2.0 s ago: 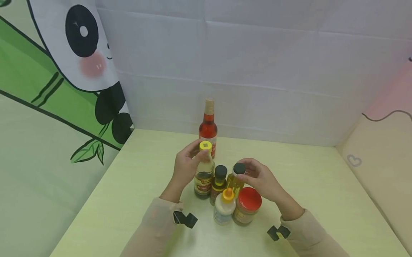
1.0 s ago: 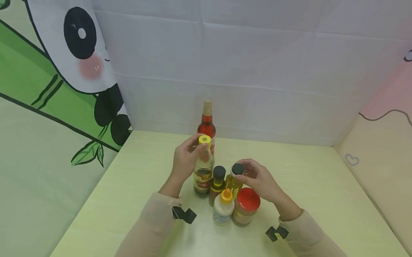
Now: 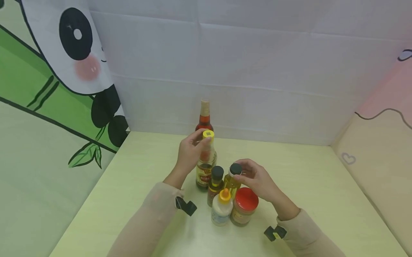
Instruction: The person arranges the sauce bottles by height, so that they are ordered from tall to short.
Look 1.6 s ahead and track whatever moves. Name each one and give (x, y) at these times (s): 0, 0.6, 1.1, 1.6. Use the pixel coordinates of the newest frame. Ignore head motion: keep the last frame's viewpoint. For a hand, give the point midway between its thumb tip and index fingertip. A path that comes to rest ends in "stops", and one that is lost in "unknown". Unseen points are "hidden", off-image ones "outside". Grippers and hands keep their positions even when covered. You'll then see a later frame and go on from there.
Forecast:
clear vinegar bottle with yellow cap: (206, 163) (210, 160) (213, 157) (215, 154)
left hand: (204, 134) (208, 131) (211, 129) (213, 127)

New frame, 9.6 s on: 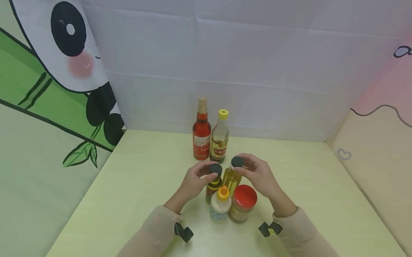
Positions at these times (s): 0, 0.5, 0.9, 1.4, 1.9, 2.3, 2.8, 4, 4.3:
slim yellow oil bottle with dark cap: (232, 178) (234, 175) (239, 168) (241, 169) (242, 166) (243, 164) (243, 159) (235, 149) (235, 147)
right hand: (229, 163) (232, 159) (236, 152) (239, 151) (241, 147) (242, 144) (242, 140) (232, 129) (233, 128)

